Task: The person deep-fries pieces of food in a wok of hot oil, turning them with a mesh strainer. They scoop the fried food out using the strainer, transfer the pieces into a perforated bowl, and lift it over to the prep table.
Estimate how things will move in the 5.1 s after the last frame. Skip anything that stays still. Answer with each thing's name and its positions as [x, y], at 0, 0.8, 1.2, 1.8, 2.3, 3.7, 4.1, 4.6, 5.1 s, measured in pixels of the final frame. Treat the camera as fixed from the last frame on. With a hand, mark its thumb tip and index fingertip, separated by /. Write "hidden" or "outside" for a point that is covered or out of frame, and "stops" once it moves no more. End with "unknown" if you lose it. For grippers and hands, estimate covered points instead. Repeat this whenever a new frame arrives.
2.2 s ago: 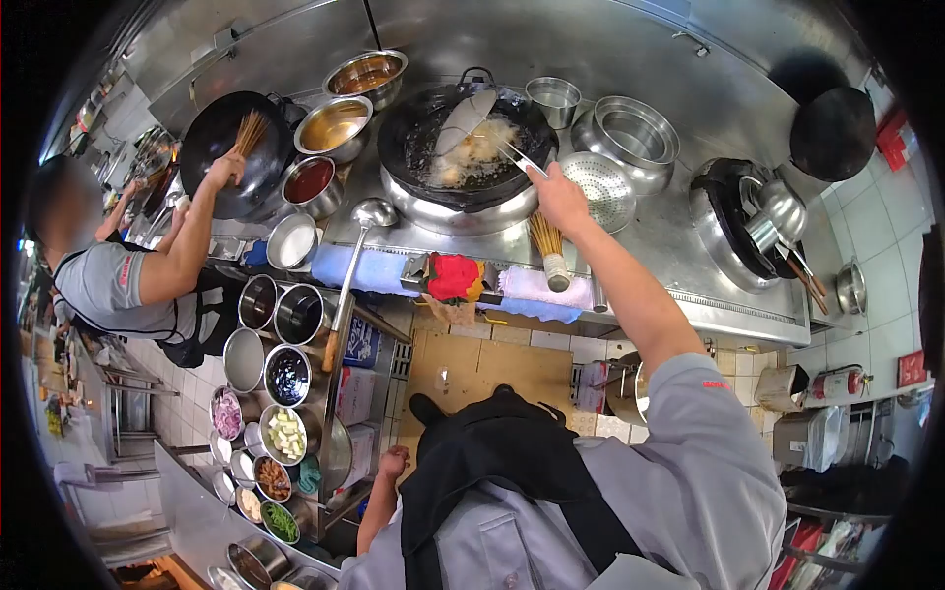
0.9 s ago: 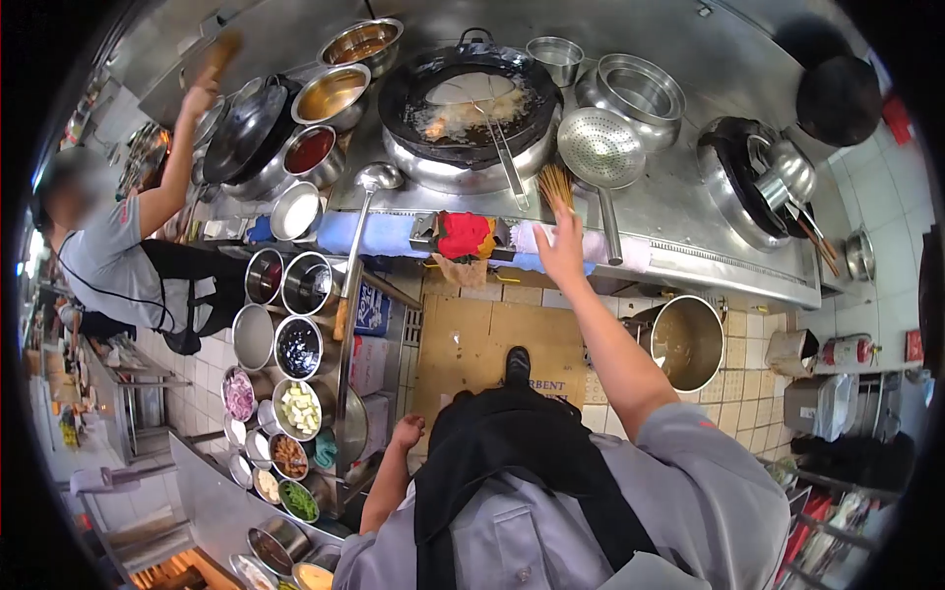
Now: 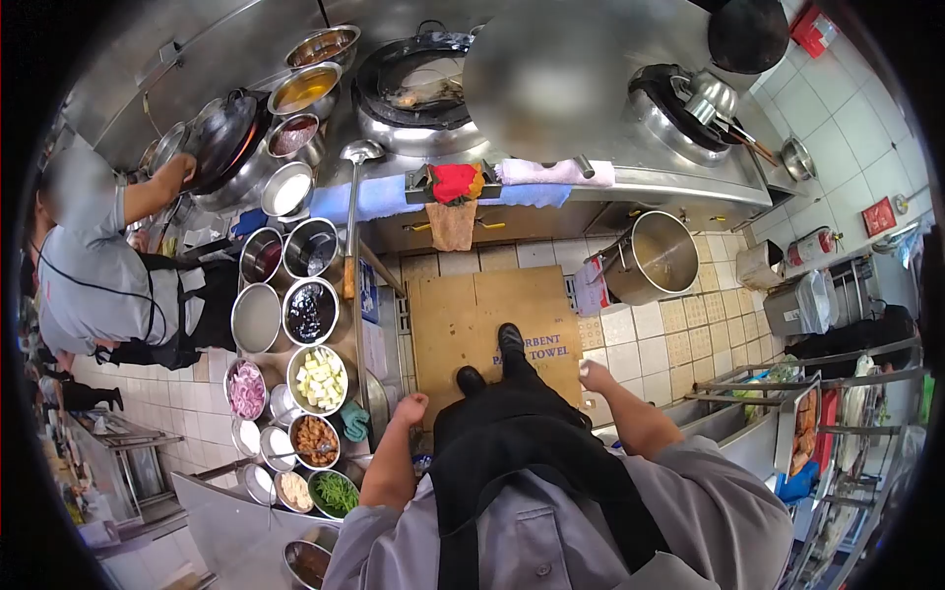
long-handled mesh strainer: [440, 77] [440, 77] [440, 77] [440, 77] [440, 77] [463, 49] [451, 27] [426, 54] [434, 46]
golden fried food: [427, 96] [427, 96] [427, 96] [427, 96] [427, 96] [453, 59] [476, 45] stops
orange-brown cloth: [450, 226] [450, 226] [450, 226] [450, 226] [466, 246] [467, 200] stops
left hand: [425, 399]/[424, 399] [419, 411]/[417, 411] [401, 414]/[404, 411] [509, 434]/[512, 433] [486, 402]/[487, 406] [439, 335]/[439, 337] [447, 355]/[446, 360] [444, 329]/[444, 330] [453, 352]/[453, 354]
right hand: [580, 377]/[583, 366] [554, 361]/[554, 351] [517, 325]/[516, 328] [443, 227]/[442, 230] [490, 249]/[493, 256] [501, 90]/[496, 87] [531, 65]/[529, 63] [525, 61]/[524, 62] [545, 60]/[540, 55]

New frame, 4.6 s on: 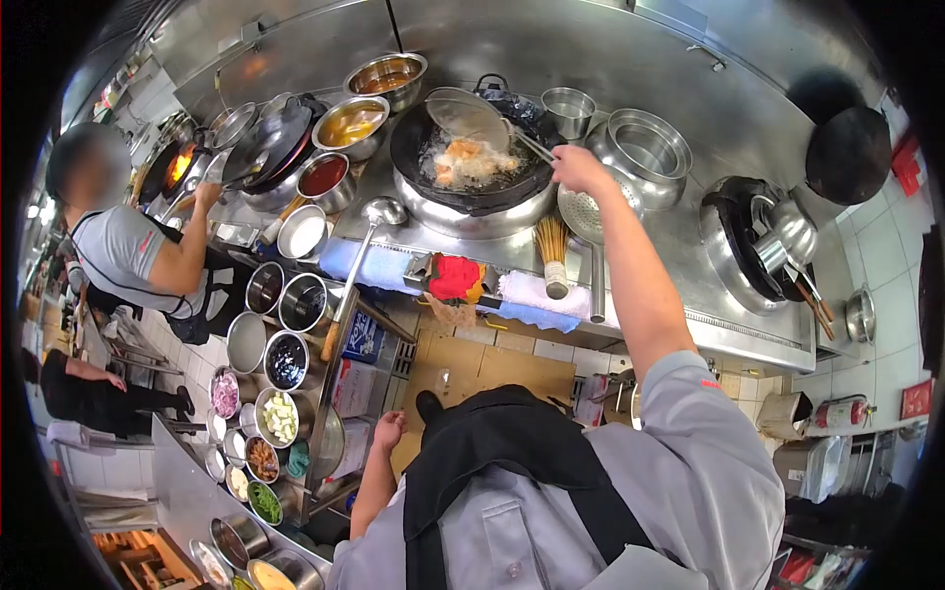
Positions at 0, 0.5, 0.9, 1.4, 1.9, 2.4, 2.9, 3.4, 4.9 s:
long-handled mesh strainer: [471, 119] [475, 116] [489, 128] [480, 131] [421, 119] [477, 146] [429, 140] [447, 145] [533, 100]
golden fried food: [465, 159] [465, 159] [458, 165] [447, 168] [477, 158] [471, 166] [487, 139] stops
left hand: [402, 416]/[403, 415] [404, 437]/[407, 438] [407, 423]/[408, 423] [408, 429]/[408, 430] [408, 428]/[409, 428] [411, 434]/[413, 433] [413, 413]/[415, 412] [405, 434]/[408, 434] [411, 434]/[412, 433]
right hand: [555, 168]/[556, 167] [570, 178]/[569, 168] [553, 195]/[548, 196] [552, 200]/[547, 196] [513, 202]/[509, 197] [612, 222]/[604, 207] [539, 243]/[534, 221] [543, 240]/[536, 220] [574, 220]/[574, 206]

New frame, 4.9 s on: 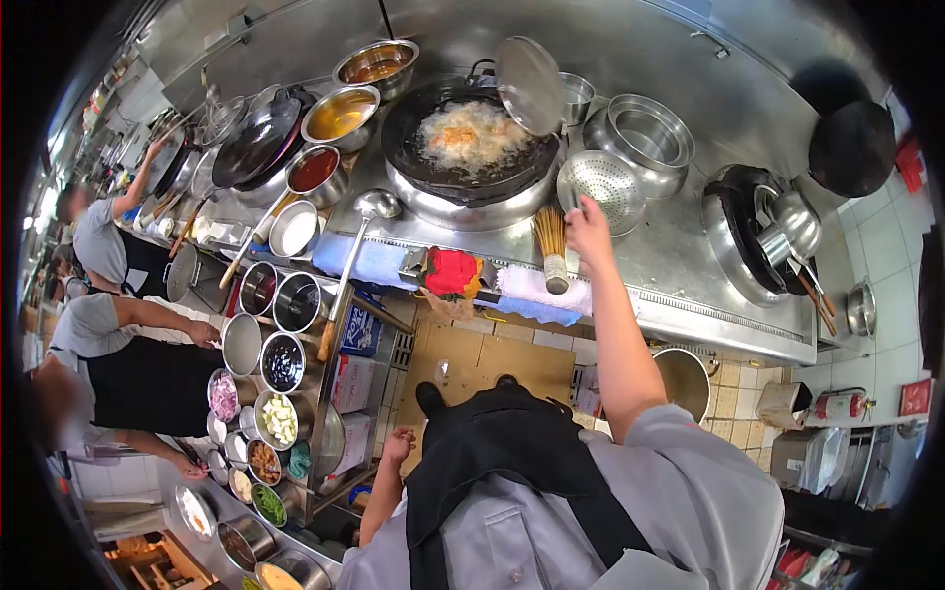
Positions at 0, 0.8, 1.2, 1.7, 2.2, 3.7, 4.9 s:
long-handled mesh strainer: [530, 87] [624, 150] [529, 79] [467, 119] [472, 123] [472, 133] [472, 133]
left hand: [411, 431]/[412, 430] [420, 402]/[421, 400] [413, 421]/[412, 423] [410, 434]/[410, 432] [403, 432]/[405, 431] [383, 421]/[386, 422] [376, 476]/[377, 474]
right hand: [575, 215]/[575, 199] [635, 276]/[643, 262] [576, 208]/[582, 181] [502, 210]/[505, 187] [509, 215]/[520, 191] [524, 410]/[523, 419] [503, 510]/[505, 509]

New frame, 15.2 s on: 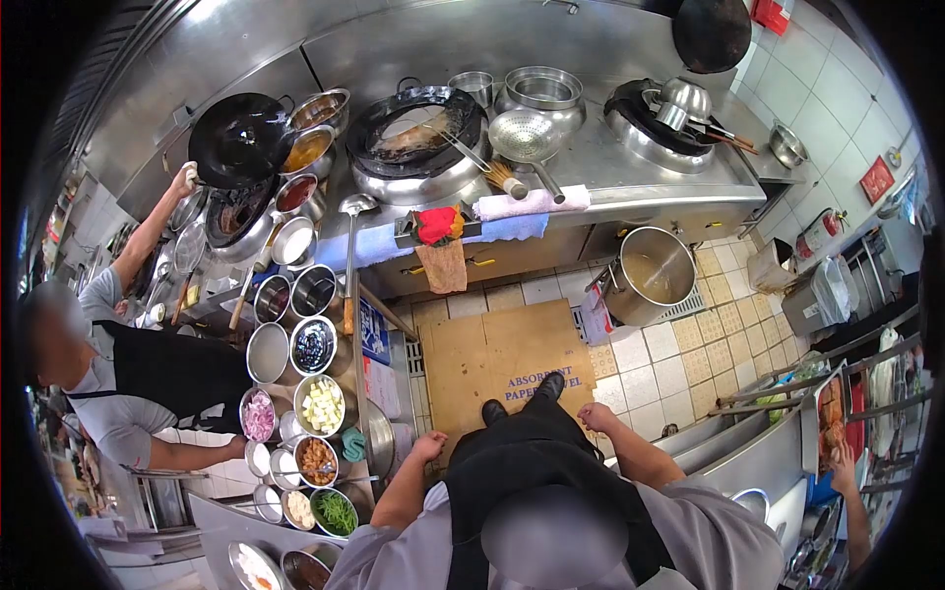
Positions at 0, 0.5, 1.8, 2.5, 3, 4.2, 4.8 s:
left hand: [444, 437]/[446, 438] [443, 439]/[446, 439] [444, 439]/[444, 438] [444, 439]/[445, 438] [444, 440]/[445, 439] [445, 447]/[447, 446] [428, 404]/[430, 403]
right hand: [579, 413]/[579, 418] [580, 415]/[579, 417] [582, 414]/[579, 416] [582, 413]/[579, 416] [582, 413]/[579, 416] [577, 417]/[576, 420] [545, 338]/[546, 345]

